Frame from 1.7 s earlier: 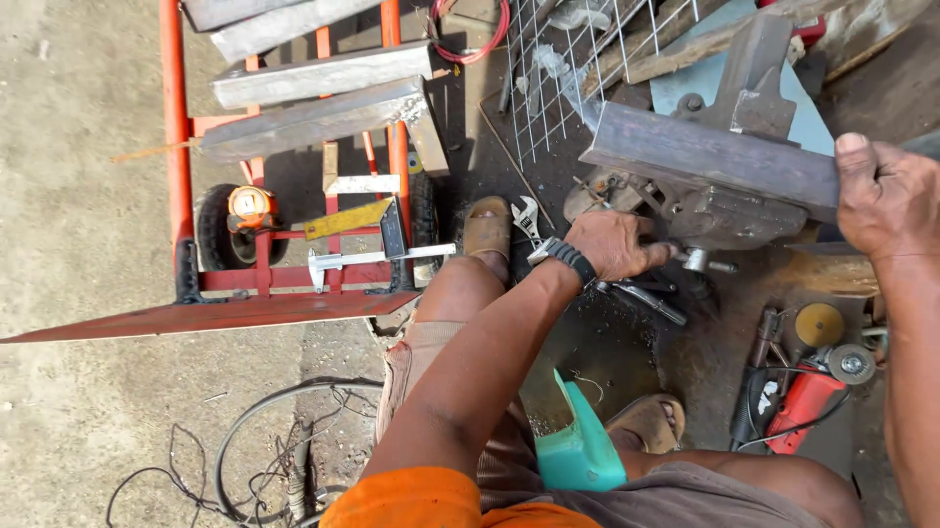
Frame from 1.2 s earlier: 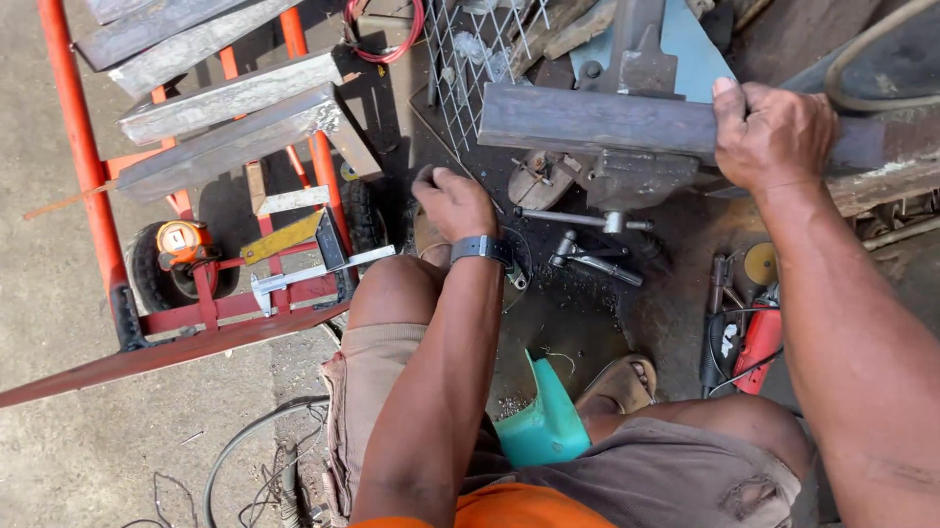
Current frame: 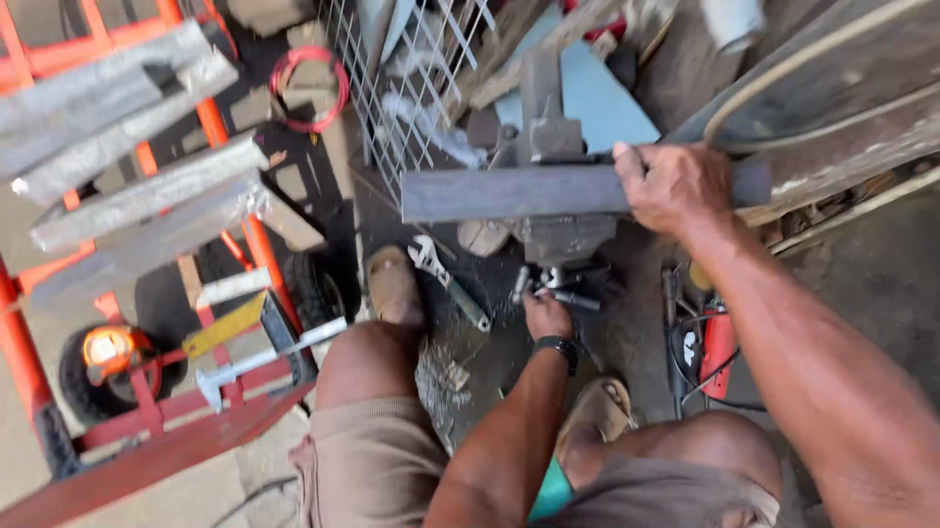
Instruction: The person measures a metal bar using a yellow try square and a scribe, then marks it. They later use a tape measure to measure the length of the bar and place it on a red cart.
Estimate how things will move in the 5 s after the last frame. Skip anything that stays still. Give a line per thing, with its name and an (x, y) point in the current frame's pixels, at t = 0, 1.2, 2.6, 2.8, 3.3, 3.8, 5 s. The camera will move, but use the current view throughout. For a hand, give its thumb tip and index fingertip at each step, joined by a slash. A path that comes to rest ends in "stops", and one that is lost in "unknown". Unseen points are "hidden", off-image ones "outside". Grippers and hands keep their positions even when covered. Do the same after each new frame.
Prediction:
L-shaped welded steel angle bar: (580, 191) (507, 367) (436, 303) (446, 315) (495, 322) (526, 347) (594, 378)
left hand: (542, 293)/(531, 286) (540, 479)/(530, 374) (454, 360)/(459, 339) (459, 375)/(467, 355) (486, 403)/(509, 373) (522, 401)/(543, 380) (461, 392)/(493, 390)
right hand: (625, 156)/(643, 185) (514, 358)/(567, 358) (584, 417)/(578, 406) (562, 426)/(545, 413) (564, 428)/(552, 418) (653, 440)/(663, 427) (755, 356)/(750, 344)

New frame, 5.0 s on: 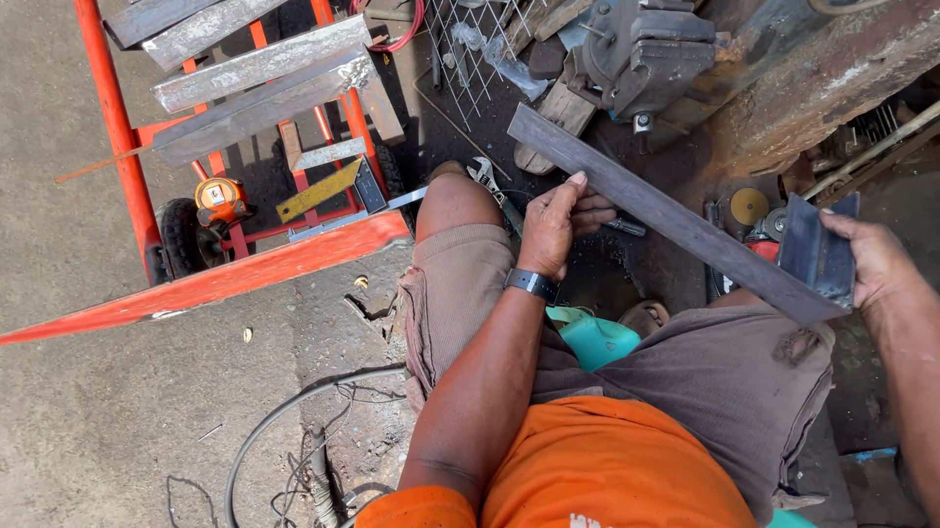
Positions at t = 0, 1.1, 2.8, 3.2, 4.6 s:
L-shaped welded steel angle bar: (676, 220) (678, 219) (648, 193) (547, 155) (226, 95)
left hand: (580, 179)/(603, 189) (579, 175)/(600, 192) (594, 198)/(596, 157) (602, 208)/(611, 169) (238, 79)/(281, 100)
right hand: (820, 216)/(813, 211) (833, 202)/(829, 203) unknown

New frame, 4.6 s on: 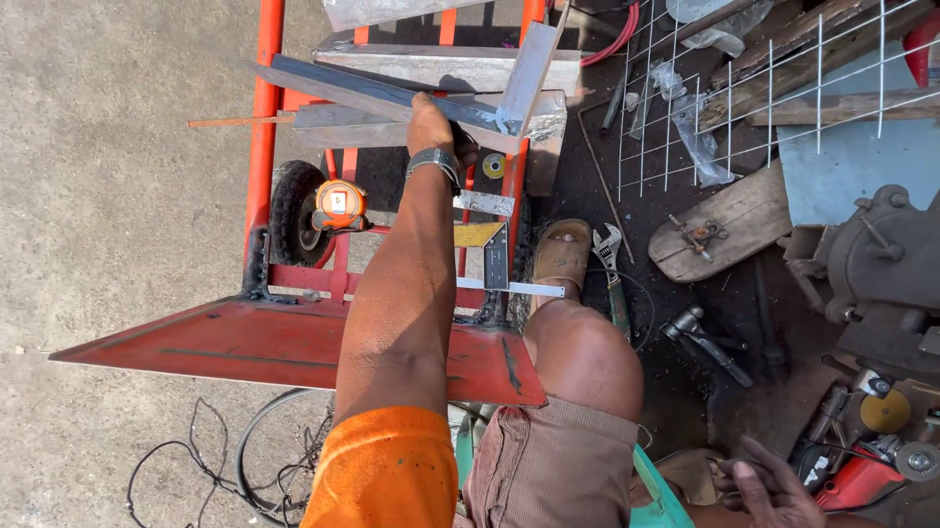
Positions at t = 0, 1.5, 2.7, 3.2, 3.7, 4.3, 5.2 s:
L-shaped welded steel angle bar: (394, 101) (367, 142) (583, 172) (846, 390) outside outside (935, 285)
left hand: (415, 93)/(447, 120) (439, 210)/(416, 182) (663, 222)/(609, 219) (906, 460)/(844, 422) outside (773, 336)/(765, 328) (812, 427)/(801, 400)
right hand: (744, 463)/(749, 440) (711, 456)/(714, 429) outside outside/(841, 454) outside outside outside

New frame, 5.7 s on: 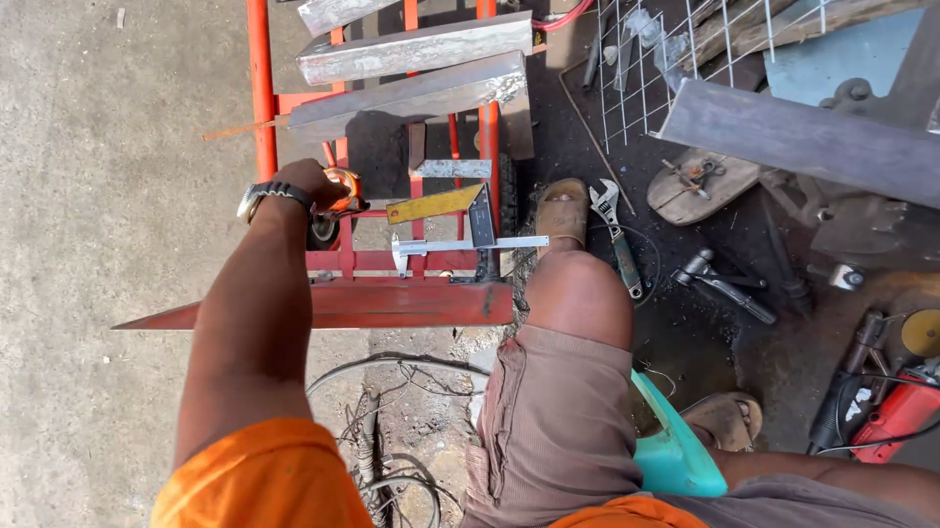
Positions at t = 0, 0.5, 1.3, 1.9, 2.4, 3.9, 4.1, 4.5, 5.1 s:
orange tape measure: (339, 189) (350, 203) (860, 497) (836, 525) (807, 506) (602, 170) (585, 89) (604, 97) (572, 97)
left hand: (349, 192)/(327, 180) (370, 196)/(345, 191) outside/(894, 453) outside (819, 494)/(861, 467) (608, 256)/(615, 125) (597, 178)/(590, 49) (625, 180)/(628, 66) (593, 179)/(601, 57)

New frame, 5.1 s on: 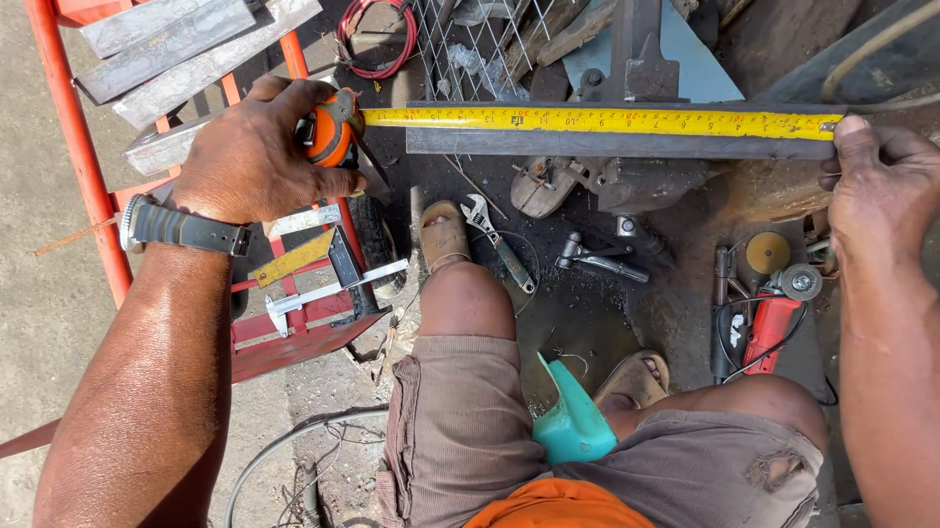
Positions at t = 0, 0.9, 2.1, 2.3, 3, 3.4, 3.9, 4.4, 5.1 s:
orange tape measure: (332, 129) (342, 126) (347, 130) (355, 136) (376, 136) (372, 130) stops
left hand: (354, 192)/(329, 93) (367, 189)/(337, 88) (372, 195)/(348, 81) (375, 195)/(364, 78) (396, 188)/(387, 70) (392, 187)/(382, 73) (394, 186)/(385, 70) (389, 187)/(382, 70) (387, 185)/(380, 70)
right hand: (852, 118)/(846, 149) (856, 112)/(847, 143) (863, 115)/(853, 137) (864, 114)/(849, 140) (867, 113)/(857, 107) (867, 106)/(854, 110) (866, 106)/(854, 108) (860, 104)/(853, 103) (860, 108)/(850, 101)

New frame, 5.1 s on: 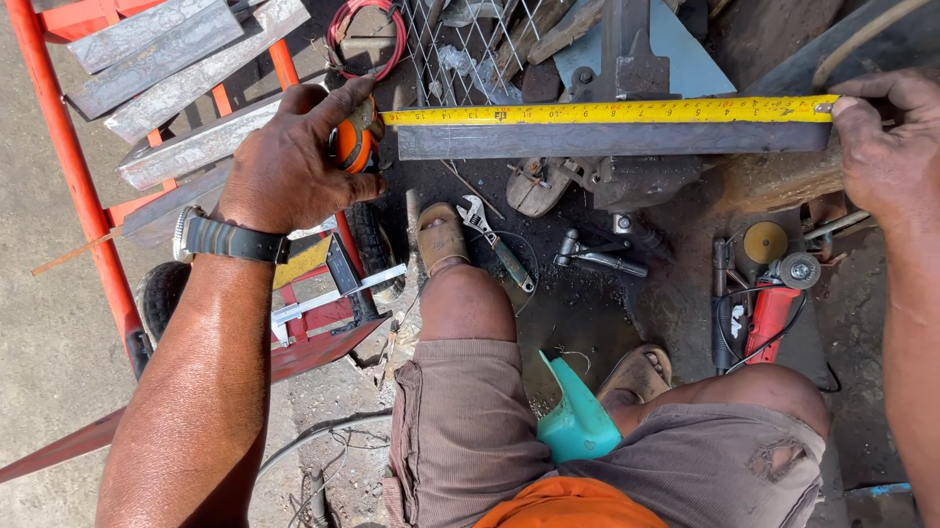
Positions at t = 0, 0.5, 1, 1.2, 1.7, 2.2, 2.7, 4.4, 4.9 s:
orange tape measure: (354, 138) (354, 137) (355, 136) (355, 136) (355, 138) (357, 138) (359, 145) (202, 315) (236, 333)
left hand: (376, 193)/(364, 79) (376, 193)/(365, 80) (375, 193)/(366, 80) (375, 195)/(364, 81) (375, 193)/(364, 80) (380, 196)/(366, 80) (378, 204)/(365, 86) (207, 352)/(202, 303) (244, 349)/(234, 325)
right hand: (848, 98)/(838, 92) (847, 101)/(834, 92) (846, 99)/(835, 90) (847, 99)/(836, 92) (846, 99)/(836, 91) (846, 97)/(836, 90) (868, 102)/(856, 93) unknown

